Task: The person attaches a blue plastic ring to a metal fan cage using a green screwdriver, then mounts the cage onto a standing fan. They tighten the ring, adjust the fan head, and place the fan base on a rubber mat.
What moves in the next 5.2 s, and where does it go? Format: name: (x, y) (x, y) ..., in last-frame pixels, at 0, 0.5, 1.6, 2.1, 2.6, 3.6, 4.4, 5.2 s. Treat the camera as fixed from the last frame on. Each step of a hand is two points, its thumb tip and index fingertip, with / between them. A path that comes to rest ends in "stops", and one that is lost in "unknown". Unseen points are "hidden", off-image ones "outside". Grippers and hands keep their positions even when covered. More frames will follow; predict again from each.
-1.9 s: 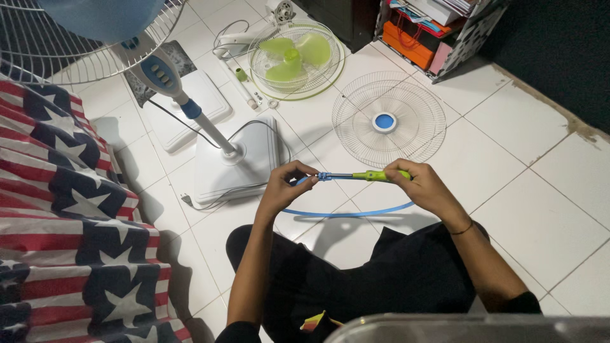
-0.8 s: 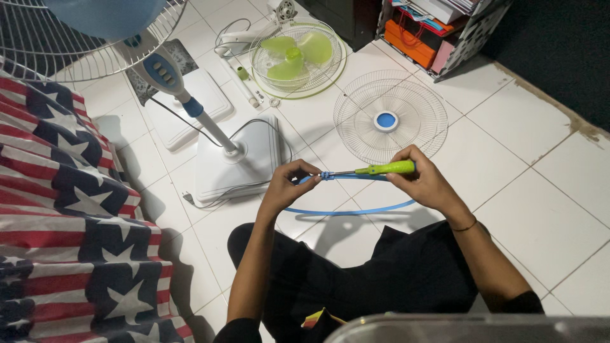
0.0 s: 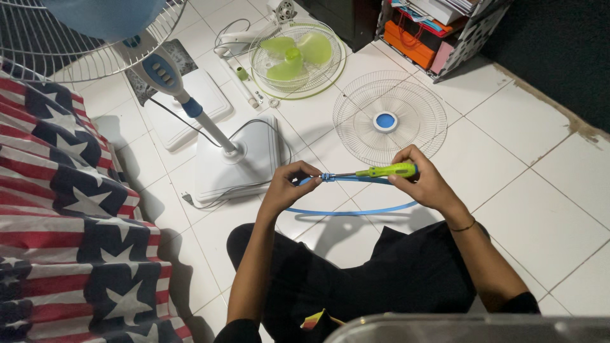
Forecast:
green screwdriver: (378, 172) (378, 173) (361, 169) (367, 170) stops
left hand: (319, 181)/(318, 179) (319, 181)/(317, 177) (309, 167)/(309, 163) (313, 170)/(312, 167) (315, 171)/(313, 168) stops
right hand: (391, 177)/(395, 167) (389, 173)/(393, 173) (370, 170)/(373, 170) (372, 178)/(376, 171) (370, 183)/(378, 168) (370, 187)/(376, 171) (373, 172)/(373, 173) (369, 175)/(371, 176)

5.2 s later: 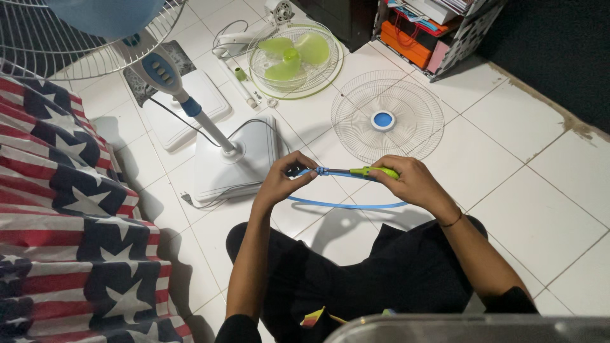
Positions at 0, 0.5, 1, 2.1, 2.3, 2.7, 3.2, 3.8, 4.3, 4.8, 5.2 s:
blue plastic ring: (345, 189) (345, 189) (343, 188) (342, 188) (341, 189) (334, 191) (337, 195) (342, 194) (344, 187) (347, 177) (348, 172)
green screwdriver: (366, 171) (367, 173) (366, 173) (363, 163) (354, 174) (358, 169) (360, 171) (362, 166) (361, 159) (401, 129) (421, 178)
left hand: (316, 175)/(311, 172) (315, 175)/(309, 173) (315, 176)/(311, 174) (321, 175)/(323, 167) (322, 177)/(323, 168) (325, 179)/(324, 171) (327, 178)/(322, 175) (331, 182)/(332, 163) (337, 170)/(333, 159) (323, 150)/(320, 142) (324, 137)/(320, 130)
right hand: (370, 175)/(371, 176) (370, 183)/(375, 172) (369, 181)/(375, 176) (356, 186)/(359, 158) (350, 184)/(348, 175) (354, 182)/(360, 174) (354, 185)/(362, 178) (357, 180)/(364, 172) (358, 173)/(366, 167) (408, 142)/(401, 141) (424, 182)/(425, 182)

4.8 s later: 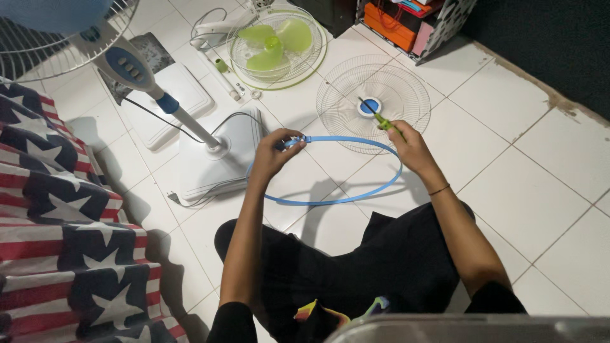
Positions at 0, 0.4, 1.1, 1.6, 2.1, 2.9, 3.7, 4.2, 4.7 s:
blue plastic ring: (330, 171) (331, 165) (338, 157) (328, 157) (310, 161) (301, 176) (296, 174) (311, 178) (326, 187)
green screwdriver: (380, 119) (406, 166) (401, 176) hidden hidden (402, 186) stops
wire fan cage with blue hub: (372, 106) (372, 106) (372, 106) (372, 106) (374, 111) (367, 117) (358, 93) (359, 119) (347, 142)
left hand: (304, 144)/(300, 136) (305, 131)/(301, 124) (316, 120)/(312, 114) (299, 126)/(296, 120) (282, 133)/(278, 126) (272, 153)/(268, 146) (267, 147)/(258, 126) (278, 118)/(275, 99) (297, 125)/(292, 135)
right hand: (389, 131)/(383, 131) (409, 171)/(410, 171) (406, 177)/(405, 179) (392, 158)/(390, 148) (372, 152)/(373, 151) (409, 63)/(405, 70) (445, 61)/(441, 68) (455, 100)/(456, 105) (414, 111)/(406, 122)

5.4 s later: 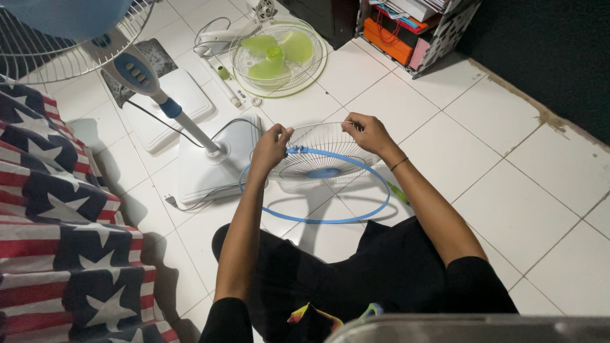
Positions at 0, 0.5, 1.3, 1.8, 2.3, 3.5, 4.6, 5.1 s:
blue plastic ring: (315, 185) (313, 180) (317, 163) (320, 165) (323, 163) (330, 166) (328, 169) (323, 164)
wire fan cage with blue hub: (322, 160) (323, 158) (324, 166) (328, 166) (326, 165) (330, 170) (326, 161) (323, 170)
left hand: (291, 129)/(285, 140) (279, 122)/(271, 112) (290, 132)/(288, 125) (292, 131)/(294, 131) (287, 132)/(290, 134) (306, 139)/(297, 141) (297, 140)/(283, 142) (293, 134)/(282, 140)
right hand: (343, 124)/(347, 130) (377, 118)/(378, 131) (375, 128)/(372, 139) (346, 137)/(357, 127) (360, 129)/(365, 133) (360, 130)/(367, 128) (358, 131)/(362, 134) (353, 135)/(357, 120)

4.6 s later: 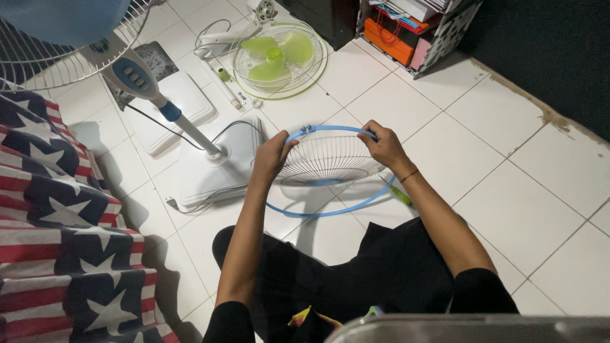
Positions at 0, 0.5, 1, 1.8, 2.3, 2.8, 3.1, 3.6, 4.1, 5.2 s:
blue plastic ring: (329, 171) (324, 166) (322, 161) (313, 155) (316, 157) (317, 161) (319, 161) (320, 161) (315, 153) (317, 148)
wire fan cage with blue hub: (327, 163) (324, 172) (323, 174) (327, 188) (332, 210) (330, 211) (329, 210) (327, 204) (315, 180) (319, 161)
left hand: (297, 141)/(283, 144) (294, 136)/(283, 142) (287, 134)/(282, 132) (279, 132)/(279, 137) (284, 141)/(282, 140) (289, 149)/(286, 148) (289, 149)/(288, 149) (292, 149)/(290, 149) (282, 132)/(286, 138) (285, 134)/(287, 131)
right hand: (358, 133)/(363, 135) (353, 136)/(358, 122) (325, 138)/(340, 149) (345, 167)/(366, 178) (344, 217)/(366, 221) (339, 225)/(363, 229) (335, 224)/(359, 226) (330, 210)/(353, 215) (310, 160)/(333, 170) (311, 123)/(325, 122)

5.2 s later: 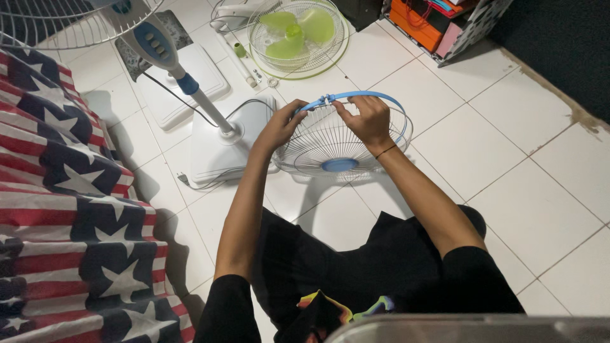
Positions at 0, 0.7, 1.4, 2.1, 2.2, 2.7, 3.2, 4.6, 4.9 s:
wire fan cage with blue hub: (340, 145) (341, 146) (339, 142) (335, 141) (335, 141) (333, 140) stops
left hand: (306, 114)/(307, 110) (304, 113)/(303, 112) (294, 107)/(295, 103) (284, 100)/(289, 100) (284, 99)/(290, 99) (282, 98)/(288, 99) (278, 99)/(283, 100) (268, 101)/(273, 104) (272, 102)/(277, 105)
right hand: (335, 104)/(350, 103) (374, 92)/(371, 82) (392, 116)/(390, 111) (404, 140)/(401, 135) (403, 141)/(401, 138) (401, 142)/(397, 144) (392, 159)/(391, 146) (384, 162)/(379, 155) (393, 154)/(390, 140)

